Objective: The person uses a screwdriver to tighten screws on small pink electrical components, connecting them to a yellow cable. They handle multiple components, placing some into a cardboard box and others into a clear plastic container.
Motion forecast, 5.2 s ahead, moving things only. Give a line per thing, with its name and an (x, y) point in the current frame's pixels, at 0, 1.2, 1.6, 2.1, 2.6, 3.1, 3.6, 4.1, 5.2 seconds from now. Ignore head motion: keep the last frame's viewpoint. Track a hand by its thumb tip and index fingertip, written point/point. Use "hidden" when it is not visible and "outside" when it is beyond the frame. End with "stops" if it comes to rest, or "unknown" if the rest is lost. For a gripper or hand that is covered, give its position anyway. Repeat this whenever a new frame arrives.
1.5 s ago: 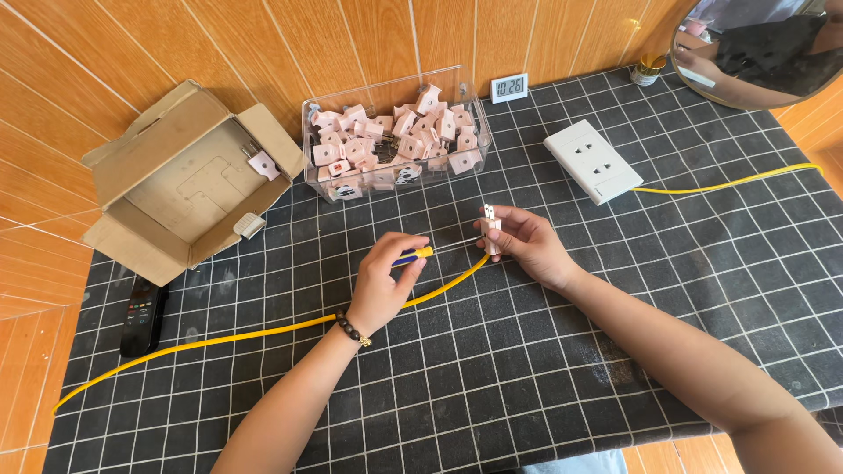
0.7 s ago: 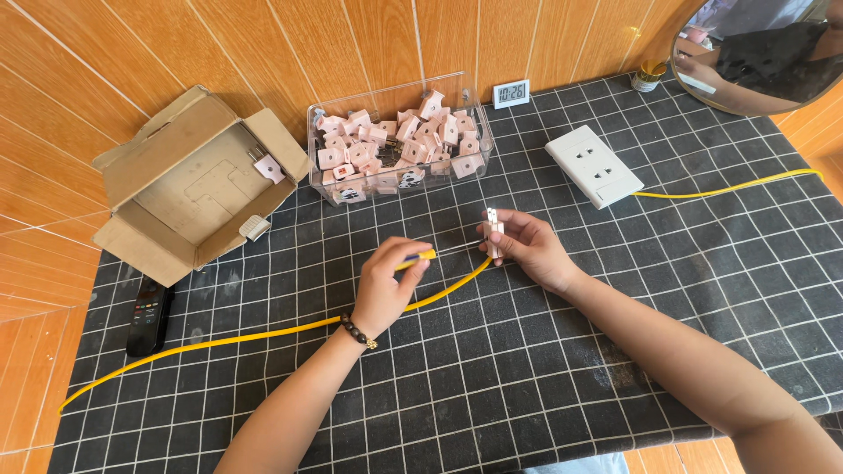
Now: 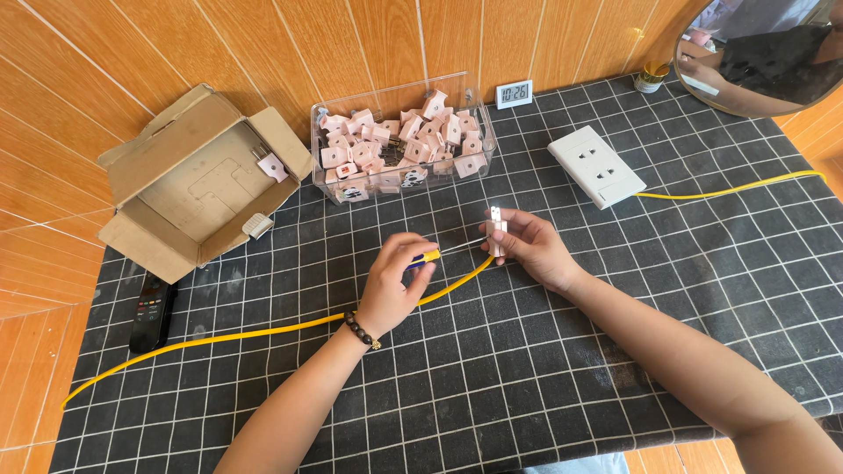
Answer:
yellow and blue screwdriver: (433, 255) (435, 256) (430, 258) (449, 291) (450, 297) (449, 296) (450, 295) (449, 294) (439, 262)
pink plug cover half: (494, 234) (495, 235) (495, 236) (505, 240) (501, 234) (496, 229) (521, 207) stops
pink plug ribbed half: (502, 234) (503, 233) (504, 234) (514, 239) (514, 232) hidden hidden hidden (563, 223)
left hand: (430, 260)/(435, 245) (437, 267)/(439, 251) (416, 254)/(424, 250) (453, 294)/(455, 276) (449, 292)/(450, 282) (448, 288)/(449, 280) (448, 284)/(446, 277) (448, 284)/(447, 276) (438, 268)/(443, 252)
right hand: (491, 235)/(485, 212) (491, 232)/(483, 210) (490, 233)/(485, 209) (494, 229)/(498, 225) (499, 223)/(498, 203) (502, 226)/(499, 218) (528, 197)/(529, 195) (532, 201)/(532, 193) (507, 220)/(502, 220)

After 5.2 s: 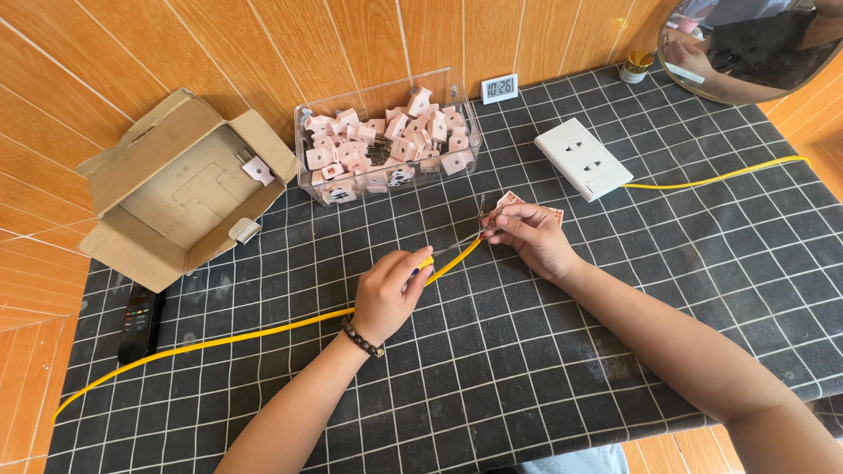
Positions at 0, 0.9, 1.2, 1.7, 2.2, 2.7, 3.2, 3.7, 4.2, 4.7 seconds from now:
yellow and blue screwdriver: (428, 261) (427, 257) (427, 258) (424, 258) (423, 257) (422, 262) (435, 276) (433, 279) (440, 288) (424, 262)
metal plug prong: (482, 217) (484, 220) (482, 221) (481, 223) (481, 224) (482, 225) (478, 223) (475, 219) (450, 240) (450, 240)
left hand: (428, 267)/(432, 250) (419, 266)/(434, 254) (415, 260)/(425, 246) (425, 259)/(425, 244) (421, 260)/(422, 239) (419, 256)/(424, 247) (443, 285)/(438, 271) (440, 282)/(434, 276) (444, 292)/(441, 285) (429, 267)/(430, 251)
right hand: (496, 216)/(491, 216) (490, 220)/(488, 219) (486, 222)/(485, 221) (482, 228)/(482, 226) (483, 226)/(481, 224) (479, 228)/(479, 226) (482, 221)/(482, 221) (485, 218)/(484, 216) (485, 223)/(473, 217) (487, 222)/(477, 220)

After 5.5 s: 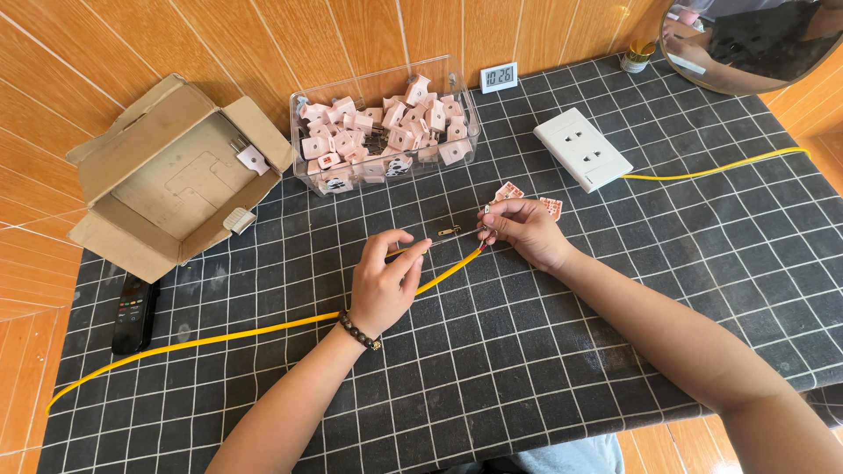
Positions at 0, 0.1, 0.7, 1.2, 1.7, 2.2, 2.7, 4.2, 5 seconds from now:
yellow and blue screwdriver: (421, 246) (422, 247) (422, 251) (422, 250) (422, 249) (418, 251) (440, 272) (401, 248) (440, 309)
yellow cable: (307, 320) (307, 321) (307, 318) (307, 318) (307, 318) (308, 319) (308, 321) (283, 307) (278, 308)
metal plug prong: (485, 219) (485, 219) (485, 219) (485, 217) (486, 217) (482, 222) (484, 220) (480, 222) (458, 284)
left hand: (417, 254)/(430, 243) (416, 255)/(431, 243) (417, 259)/(418, 229) (419, 255)/(416, 232) (416, 251)/(415, 238) (410, 245)/(416, 242) (448, 279)/(441, 266) (406, 245)/(403, 243) (449, 284)/(454, 276)
right hand: (484, 217)/(478, 214) (482, 218)/(478, 216) (479, 218)/(477, 216) (480, 214)/(478, 212) (479, 214)/(477, 211) (475, 220)/(473, 219) (478, 215)/(474, 215) (478, 218)/(473, 213) (486, 258)/(478, 240)

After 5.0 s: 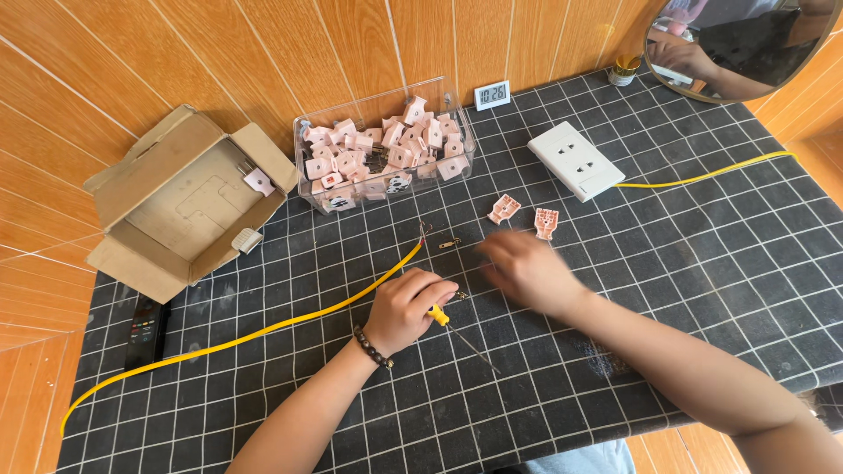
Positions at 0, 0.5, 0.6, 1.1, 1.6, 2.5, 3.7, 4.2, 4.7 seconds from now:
pink plug ribbed half: (545, 222) (533, 219) (516, 214) (460, 274) (459, 283) stops
metal plug prong: (460, 295) (460, 296) (460, 296) (455, 290) (452, 286) stops
right hand: (486, 269)/(478, 251) (533, 232)/(537, 206) (510, 230)/(507, 197) (460, 287)/(449, 281) (456, 293)/(446, 291) (452, 298)/(443, 294) (452, 292)/(450, 297) stops

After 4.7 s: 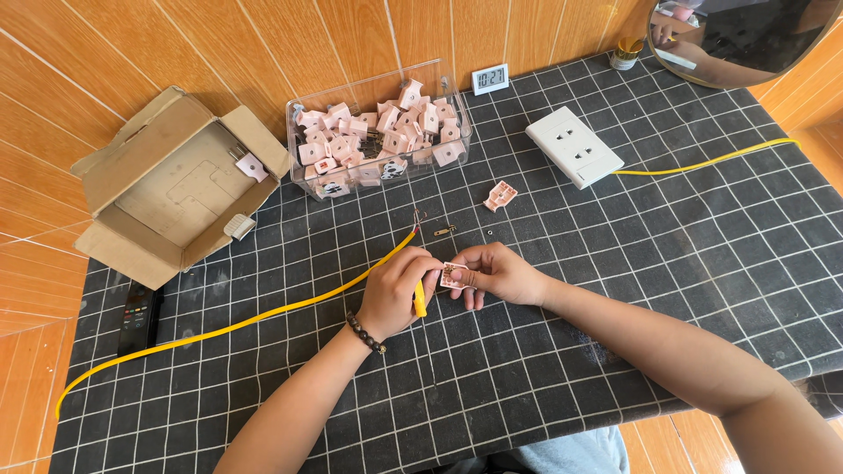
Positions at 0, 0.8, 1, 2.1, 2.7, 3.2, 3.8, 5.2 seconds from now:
yellow and blue screwdriver: (421, 311) (426, 276) (431, 263) (432, 274) (430, 272) (428, 269) (422, 265) (434, 270)
pink plug ribbed half: (454, 275) (469, 248) (474, 238) (481, 224) (482, 227) (484, 226) (483, 225) (453, 259)
metal plug prong: (445, 269) (459, 238) (469, 229) (472, 213) (471, 215) (471, 215) (470, 215) (443, 253)
left hand: (437, 270)/(439, 269) (434, 276)/(425, 247) (440, 283)/(424, 247) (431, 281)/(427, 271) (431, 281)/(426, 270) (430, 278)/(428, 271) (417, 270)/(423, 262) (416, 273)/(415, 251)
right hand: (449, 277)/(445, 284) (467, 250)/(459, 247) (474, 239)/(465, 237) (480, 229)/(474, 214) (477, 231)/(473, 220) (481, 233)/(482, 219) (481, 233)/(482, 220) (458, 267)/(454, 253)

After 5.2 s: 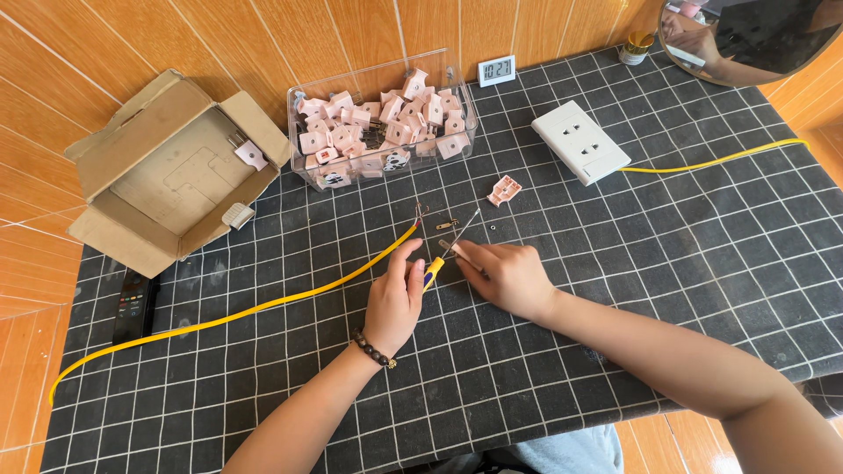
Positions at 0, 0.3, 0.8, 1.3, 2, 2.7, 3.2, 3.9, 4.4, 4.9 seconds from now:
yellow and blue screwdriver: (437, 263) (441, 270) (427, 262) (425, 261) (422, 263) (424, 263) (456, 287) (460, 294) stops
pink plug ribbed half: (457, 253) (491, 218) (487, 217) (484, 221) (485, 225) (487, 227) (475, 222) (482, 226) (476, 247) (467, 244)
metal plug prong: (445, 225) (445, 225) (445, 225) (445, 225) (445, 225) (445, 225) (445, 225) (440, 227) (439, 257) (440, 262)
metal plug prong: (447, 246) (482, 203) (476, 205) (473, 209) (471, 212) (472, 214) (468, 205) (473, 205) (463, 232) (458, 229)
left hand: (419, 266)/(419, 244) (441, 274)/(431, 264) (424, 262)/(420, 263) (423, 257)/(417, 258) (411, 258)/(414, 255) (423, 267)/(431, 261) (453, 294)/(459, 291) (461, 296)/(466, 288) (430, 262)/(430, 255) (427, 264)/(433, 260)
right hand: (462, 261)/(459, 247) (485, 218)/(483, 207) (483, 221)/(482, 207) (481, 224)/(479, 210) (483, 229)/(482, 215) (483, 233)/(482, 215) (477, 213)/(459, 219) (485, 213)/(462, 222) (475, 239)/(451, 246) (468, 237)/(452, 251)

